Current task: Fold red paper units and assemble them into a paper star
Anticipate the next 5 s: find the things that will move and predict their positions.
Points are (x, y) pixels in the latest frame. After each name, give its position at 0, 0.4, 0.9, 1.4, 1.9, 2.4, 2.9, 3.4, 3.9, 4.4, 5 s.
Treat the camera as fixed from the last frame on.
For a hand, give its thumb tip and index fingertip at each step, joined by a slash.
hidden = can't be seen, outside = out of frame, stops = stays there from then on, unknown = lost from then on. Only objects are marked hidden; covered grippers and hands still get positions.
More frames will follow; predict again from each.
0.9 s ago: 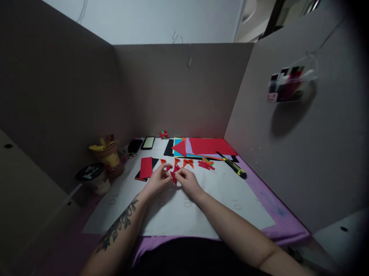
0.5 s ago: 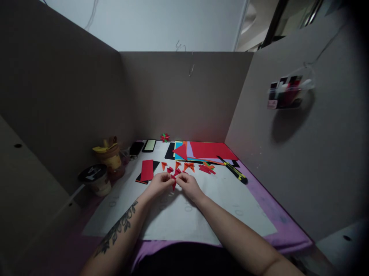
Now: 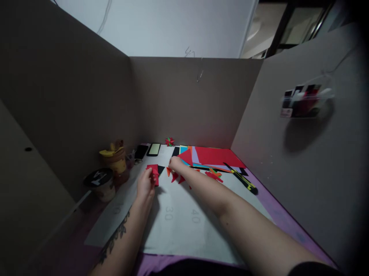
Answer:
red folded paper star assembly: (155, 177) (154, 178) (177, 179) (181, 183) (182, 185) (181, 188) stops
orange folded paper unit: (168, 171) (167, 172) (184, 174) (187, 179) (186, 179) (184, 182) stops
left hand: (153, 168)/(152, 172) (153, 168)/(152, 172) (177, 177)/(174, 180) (180, 184)/(178, 183) stops
right hand: (169, 167)/(169, 166) (168, 176)/(170, 174) (187, 174)/(188, 173) (188, 179)/(186, 178) (187, 180)/(186, 179) (185, 182)/(185, 180) (184, 185)/(184, 182) stops

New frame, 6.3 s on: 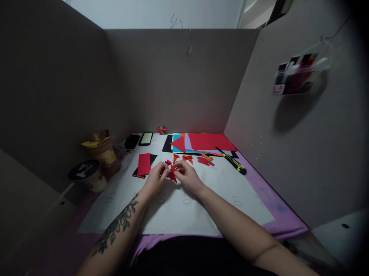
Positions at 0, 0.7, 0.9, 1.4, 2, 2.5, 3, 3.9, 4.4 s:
right hand: (175, 172)/(174, 167) (176, 172)/(176, 165) (177, 171)/(175, 165) (173, 173)/(173, 167) (173, 172)/(174, 174) (172, 174)/(177, 178) (175, 170)/(176, 172) (175, 169)/(177, 172) (173, 173)/(175, 175)

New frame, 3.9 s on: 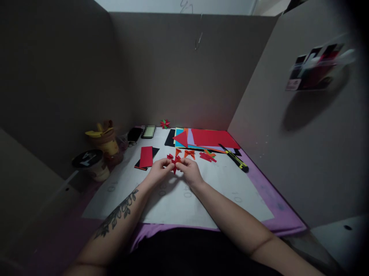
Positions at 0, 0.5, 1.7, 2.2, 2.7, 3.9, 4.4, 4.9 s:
red folded paper star assembly: (175, 164) (176, 163) (190, 156) (189, 158) (193, 160) (196, 157) (198, 153) (196, 158)
right hand: (177, 163)/(179, 166) (175, 167)/(177, 169) (194, 153)/(195, 155) (194, 155)/(195, 158) (199, 159)/(198, 157) (201, 156)/(201, 155) (204, 154)/(201, 149) (201, 155)/(198, 153)

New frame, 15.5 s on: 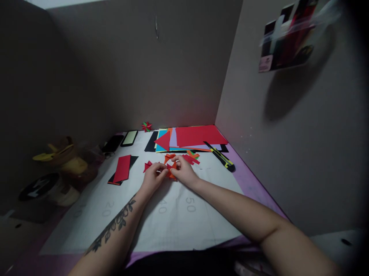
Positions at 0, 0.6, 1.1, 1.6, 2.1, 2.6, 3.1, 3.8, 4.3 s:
red folded paper star assembly: (171, 169) (169, 170) (168, 171) (168, 169) (168, 169) (170, 163) (172, 162) (174, 160) (172, 165)
orange folded paper unit: (171, 175) (170, 176) (169, 177) (169, 173) (169, 172) (173, 162) (177, 160) (176, 157) (173, 160)
left hand: (167, 169)/(167, 170) (165, 168)/(165, 172) (168, 168)/(162, 166) (170, 169)/(163, 163) (168, 170)/(162, 164) (169, 172)/(165, 165) (160, 164)/(160, 165) (169, 163)/(169, 163) (167, 165)/(166, 164)
right hand: (172, 169)/(172, 162) (171, 171)/(170, 163) (170, 171)/(171, 163) (171, 168)/(174, 160) (171, 169)/(174, 159) (178, 160)/(181, 153) (182, 157)/(186, 151) (182, 156)/(187, 150) (178, 160)/(181, 153)

